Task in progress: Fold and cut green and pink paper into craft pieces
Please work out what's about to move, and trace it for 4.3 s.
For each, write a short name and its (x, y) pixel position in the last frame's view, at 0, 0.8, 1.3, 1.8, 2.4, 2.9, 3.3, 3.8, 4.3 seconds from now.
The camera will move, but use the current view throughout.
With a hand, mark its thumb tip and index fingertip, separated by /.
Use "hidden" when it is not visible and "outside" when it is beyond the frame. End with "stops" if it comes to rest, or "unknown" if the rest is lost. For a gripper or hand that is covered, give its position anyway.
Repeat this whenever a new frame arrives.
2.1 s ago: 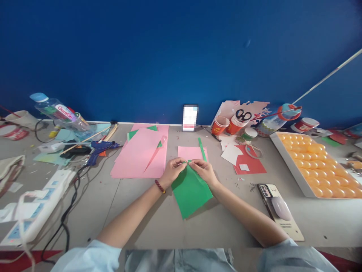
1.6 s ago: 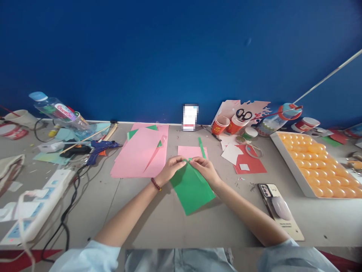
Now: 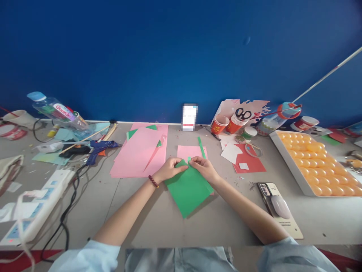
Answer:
green paper sheet: (188, 188) (187, 186) (185, 184) (184, 183) (182, 181) (182, 179) stops
left hand: (189, 166)/(178, 170) (188, 165)/(179, 169) (187, 165)/(184, 166) (187, 165)/(182, 162) (185, 163)/(179, 161) (184, 162)/(177, 161) (183, 161)/(178, 160) (182, 159)/(176, 159) (181, 159)/(176, 157)

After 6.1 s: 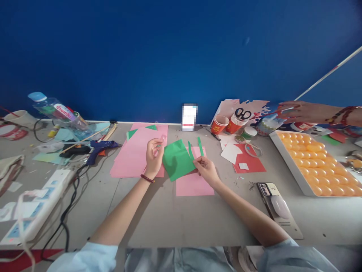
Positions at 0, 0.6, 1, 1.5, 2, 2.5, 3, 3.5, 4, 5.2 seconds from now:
green paper sheet: (178, 159) (177, 157) (181, 158) (175, 192) (178, 189) (181, 187) stops
torn green paper strip: (192, 153) (192, 155) (191, 161) (196, 182) (194, 181) (195, 179) (196, 178) (195, 175) stops
left hand: (162, 146)/(162, 142) (188, 170)/(191, 173) (186, 163)/(190, 164) (189, 163)/(187, 164) (187, 163)/(186, 165) (186, 161)/(185, 163) (187, 163)/(185, 166) (186, 162)/(185, 163) (188, 163)/(184, 167) (188, 165)/(183, 167)
right hand: (193, 161)/(196, 165) (194, 160)/(194, 164) (194, 168)/(190, 163) (191, 160)/(191, 163) (187, 161)/(187, 163) (188, 161)/(188, 163) stops

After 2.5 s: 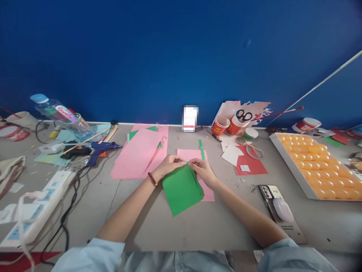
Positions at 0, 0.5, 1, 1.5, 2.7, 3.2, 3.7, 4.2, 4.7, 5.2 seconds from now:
green paper sheet: (182, 190) (183, 190) (183, 188) (182, 189) (183, 187) (183, 186) (163, 176) (149, 163) stops
torn green paper strip: (196, 181) (197, 180) (196, 177) (196, 179) (196, 177) (196, 173) (194, 172) (193, 172) (192, 171) (189, 169)
left hand: (187, 163)/(186, 165) (188, 165)/(186, 167) (187, 164)/(186, 165) (189, 165)/(185, 169) (189, 166)/(184, 169) (188, 164)/(184, 167) (171, 157)/(162, 159) (179, 154)/(179, 154) (190, 161)/(189, 164) (194, 163)/(190, 163)

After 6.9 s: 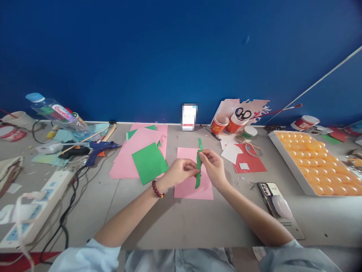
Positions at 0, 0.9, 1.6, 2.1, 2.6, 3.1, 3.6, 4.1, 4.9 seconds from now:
torn green paper strip: (199, 169) (199, 167) (197, 167) (197, 165) (193, 164) (194, 162) stops
left hand: (203, 172)/(198, 173) (197, 161)/(195, 164) (194, 161)/(194, 163) (193, 162)/(193, 163) (192, 160)/(191, 162) (194, 158)/(192, 161) (194, 159)/(192, 161) (194, 157)/(192, 161) (193, 160)/(192, 161)
right hand: (200, 153)/(200, 157) (198, 157)/(197, 160) (196, 158)/(196, 161) stops

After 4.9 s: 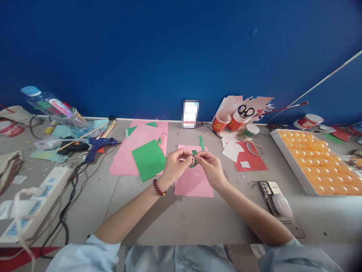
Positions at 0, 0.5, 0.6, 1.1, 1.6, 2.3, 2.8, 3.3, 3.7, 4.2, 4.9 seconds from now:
torn green paper strip: (195, 158) (195, 158) (195, 157) (198, 159) (199, 158) (201, 150) (193, 161) (197, 156) (194, 159) (196, 156) (195, 156)
left hand: (194, 157)/(193, 159) (194, 156)/(193, 158) (194, 156)/(193, 158) (191, 158)/(192, 159) (176, 158)/(178, 160) (190, 154)/(189, 156) (191, 161)/(191, 164) (177, 145)/(177, 157) (192, 153)/(190, 159) (184, 148)/(188, 149) (171, 143)/(174, 144)
right hand: (196, 156)/(196, 157) (198, 155)/(195, 157) (198, 155)/(195, 156) (199, 153)/(199, 155) (201, 152)/(202, 154) (209, 147)/(211, 150) (196, 160)/(194, 160) (200, 154)/(200, 158) stops

